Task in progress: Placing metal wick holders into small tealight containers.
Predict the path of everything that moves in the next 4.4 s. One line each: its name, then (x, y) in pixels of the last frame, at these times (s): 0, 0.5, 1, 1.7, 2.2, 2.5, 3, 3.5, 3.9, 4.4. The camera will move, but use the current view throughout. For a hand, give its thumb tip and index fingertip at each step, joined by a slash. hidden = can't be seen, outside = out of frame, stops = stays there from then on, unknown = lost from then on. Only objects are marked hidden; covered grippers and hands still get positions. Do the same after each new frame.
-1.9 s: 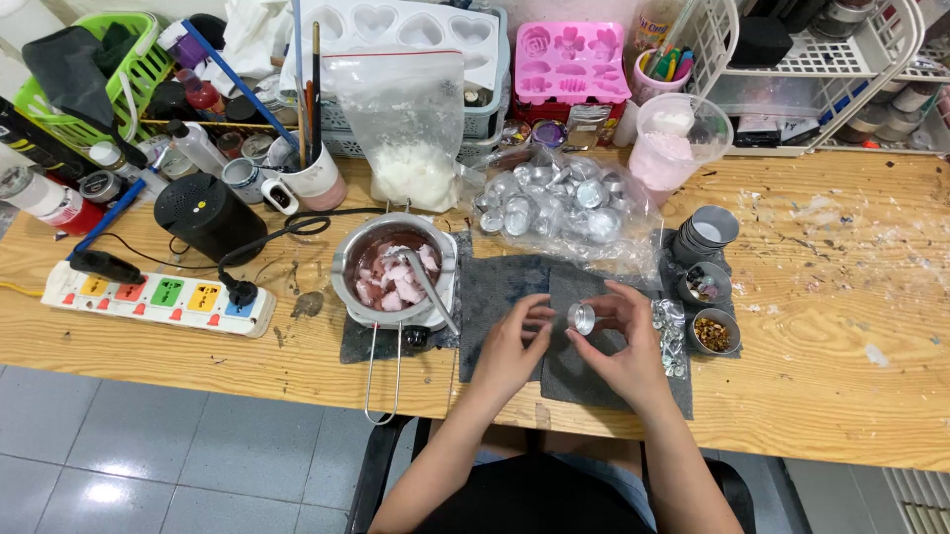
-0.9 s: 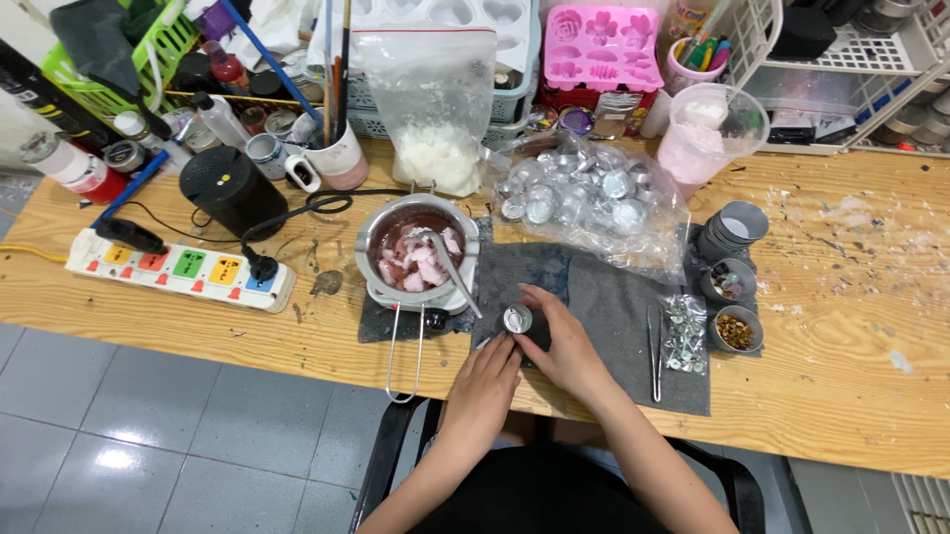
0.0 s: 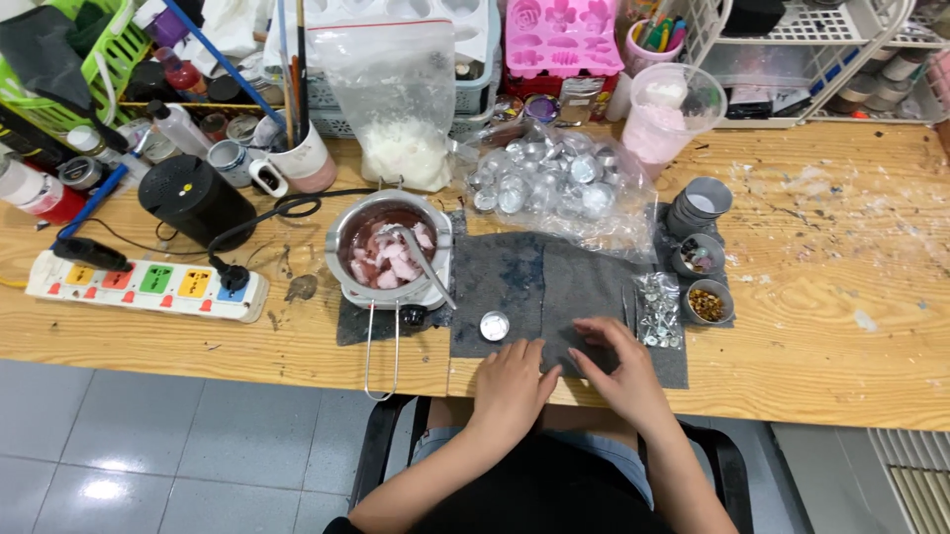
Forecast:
gray cloth mat: (609, 311) (611, 309) (618, 298) (620, 292) (620, 292) (622, 295) (625, 297) (614, 297) (616, 297) (607, 320)
left hand: (557, 370)/(539, 347) (565, 339)/(558, 334) (581, 328)/(591, 310) (582, 321)/(589, 309) (584, 320)/(583, 310) (591, 316)/(589, 307) (583, 321)/(591, 299) (587, 324)/(590, 313) (594, 323)/(591, 314) (533, 327)/(541, 304)
right hand: (573, 354)/(577, 326) (594, 337)/(582, 320) (593, 340)/(593, 298) (589, 350)/(594, 296) (598, 344)/(596, 314) (596, 363)/(600, 334) (597, 310)/(622, 272) (604, 322)/(594, 298) (615, 342)/(601, 288) (632, 324)/(619, 277)

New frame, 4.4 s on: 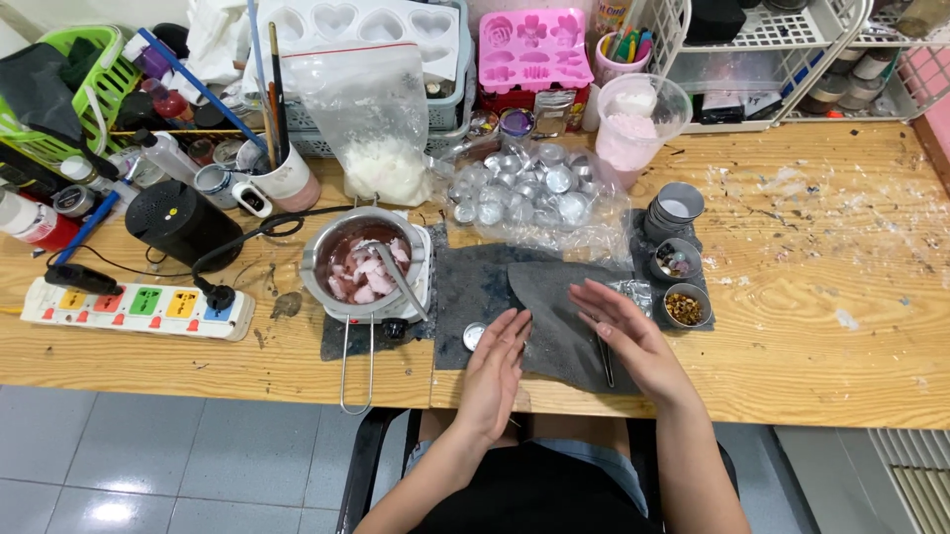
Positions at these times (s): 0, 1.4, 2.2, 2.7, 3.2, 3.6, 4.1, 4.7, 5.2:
small aluminum tealight cup: (475, 337) (475, 337) (475, 337) (475, 337) (475, 337) (475, 337) (473, 339) (478, 275) (464, 253)
gray cloth mat: (576, 326) (568, 321) (559, 322) (567, 319) (569, 322) (559, 326) (555, 319) stops
left hand: (505, 335)/(514, 312) (530, 415)/(527, 366) (477, 397)/(436, 345) (518, 420)/(504, 368) (550, 439)/(535, 383) (565, 424)/(550, 351) (558, 424)/(548, 358) (504, 362)/(473, 309) (521, 352)/(468, 305)
right hand: (599, 329)/(586, 284) (560, 288)/(556, 270) (535, 274)/(531, 250) (540, 259)/(542, 251) (550, 255)/(531, 250) (522, 284)/(514, 263) (473, 360)/(455, 308) (476, 295)/(470, 258) (467, 267)/(459, 234)

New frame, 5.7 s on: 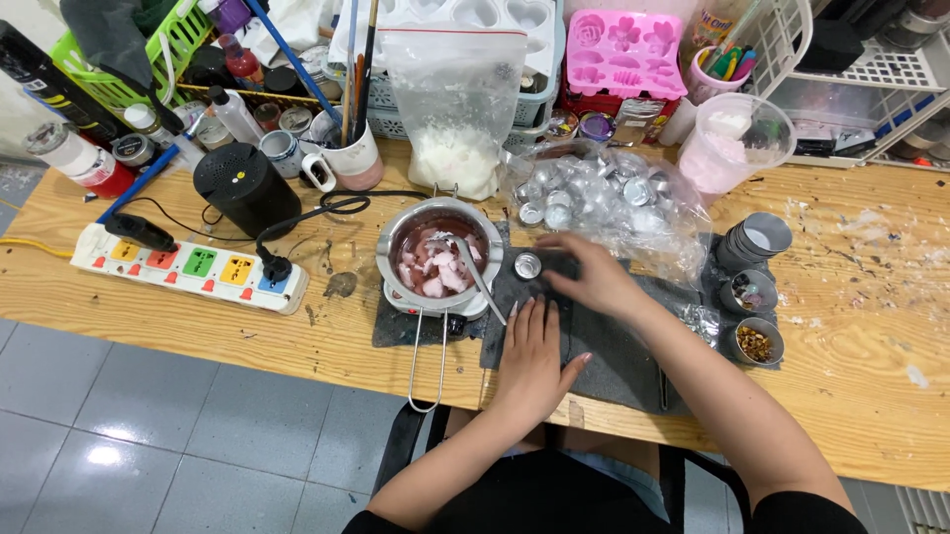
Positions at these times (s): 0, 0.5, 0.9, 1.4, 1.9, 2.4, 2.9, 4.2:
small aluminum tealight cup: hidden hidden hidden (590, 185) (583, 244) (559, 269) hidden (563, 270)
left hand: (588, 356)/(548, 305) (647, 301)/(595, 245) (656, 300)/(629, 249) (665, 320)/(642, 266) (637, 351)/(622, 304) (605, 367)/(582, 313) (637, 279)/(582, 223) (681, 312)/(645, 252)
right hand: (548, 278)/(538, 241) (634, 218)/(645, 191) (566, 217)/(553, 199) (579, 191)/(579, 185) (590, 235)/(588, 228) (571, 261)/(570, 255) (652, 198)/(646, 182) (619, 212)/(617, 202)

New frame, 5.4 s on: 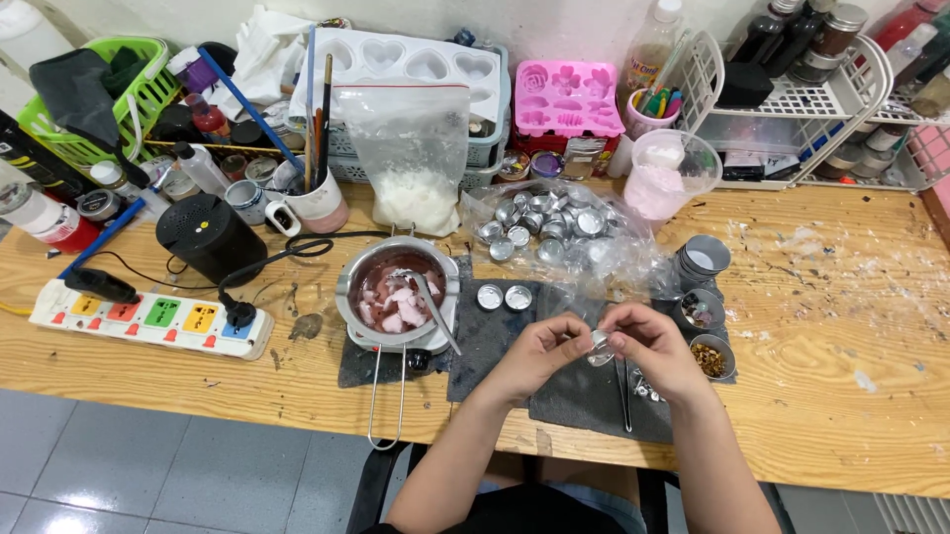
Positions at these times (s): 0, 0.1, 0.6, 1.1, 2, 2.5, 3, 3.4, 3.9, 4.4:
small aluminum tealight cup: (600, 349) (599, 348) (599, 350) (597, 344) (585, 335) (585, 338) (585, 342) (576, 343) (502, 340) (491, 330)
left hand: (589, 342)/(593, 346) (588, 342)/(588, 349) (586, 343)/(588, 348) (584, 349)/(585, 339) (576, 346)/(580, 324) (575, 341)/(578, 316) (580, 337)/(582, 322) (568, 342)/(570, 326) (516, 380)/(507, 360) (516, 372)/(488, 329)
right hand: (610, 338)/(606, 328) (610, 339)/(605, 330) (618, 333)/(612, 322) (618, 330)/(619, 324) (586, 361)/(598, 354) (595, 342)/(596, 319) (596, 343)/(595, 330) (587, 343)/(590, 335) (511, 332)/(516, 329) (510, 317)/(517, 314)

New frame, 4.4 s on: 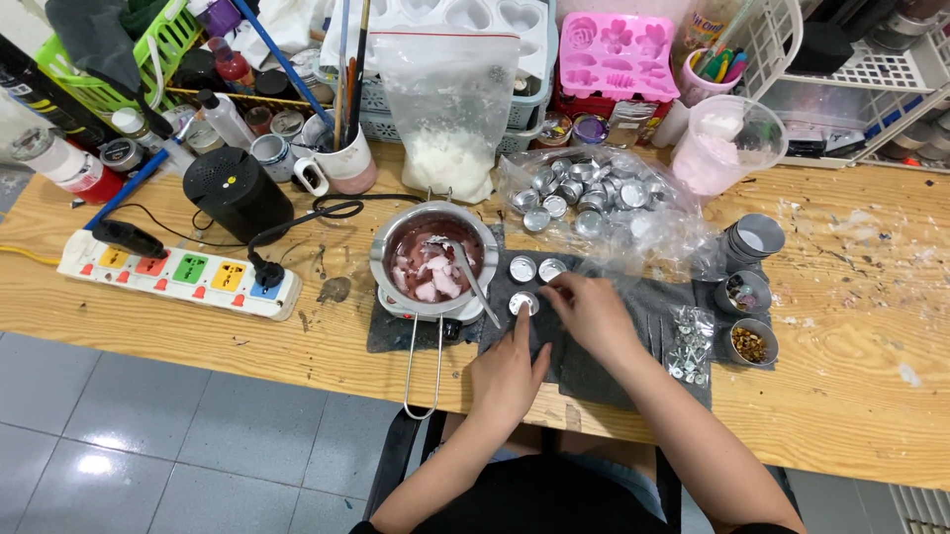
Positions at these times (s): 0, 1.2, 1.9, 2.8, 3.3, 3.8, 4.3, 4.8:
clear plastic bag of tealight cups: (601, 203) (601, 203) (591, 205) (604, 203) (593, 197) (602, 196) (589, 191) (586, 191)
left hand: (546, 349)/(519, 304) (551, 345)/(537, 313) (617, 333)/(600, 290) (635, 281)/(633, 251) (641, 286)/(617, 237) (643, 293)/(616, 242) (633, 284)/(589, 231) (640, 274)/(615, 221)
right hand: (543, 292)/(551, 290) (562, 290)/(563, 279) (647, 233)/(611, 198) (637, 232)/(637, 223) (614, 145)/(567, 83) (643, 203)/(642, 200) (592, 225)/(610, 153) (626, 207)/(620, 191)

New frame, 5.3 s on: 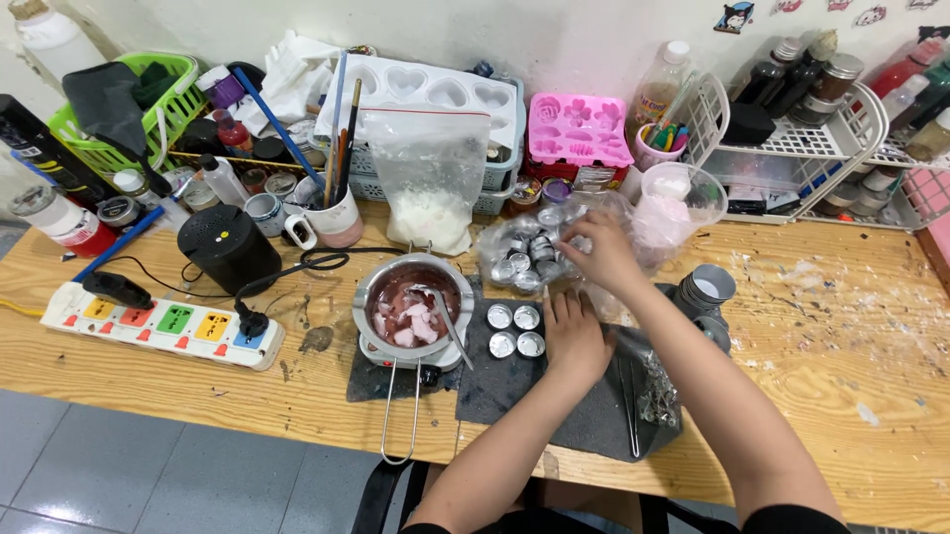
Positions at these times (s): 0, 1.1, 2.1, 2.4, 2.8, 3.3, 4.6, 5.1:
small aluminum tealight cup: hidden hidden hidden (583, 357) (583, 357) (542, 311) stops
left hand: (613, 335)/(578, 291) (537, 246)/(534, 202) (574, 317)/(583, 295) (570, 362)/(586, 355) (570, 364)/(583, 358) (583, 342)/(589, 327) (604, 383)/(605, 342) (603, 345)/(589, 301)
right hand: (559, 248)/(568, 241) (576, 277)/(564, 250) (595, 373)/(596, 355) (612, 338)/(614, 328) (613, 322)/(617, 314) (654, 431)/(656, 411) (659, 324)/(647, 304) (595, 299)/(589, 295)

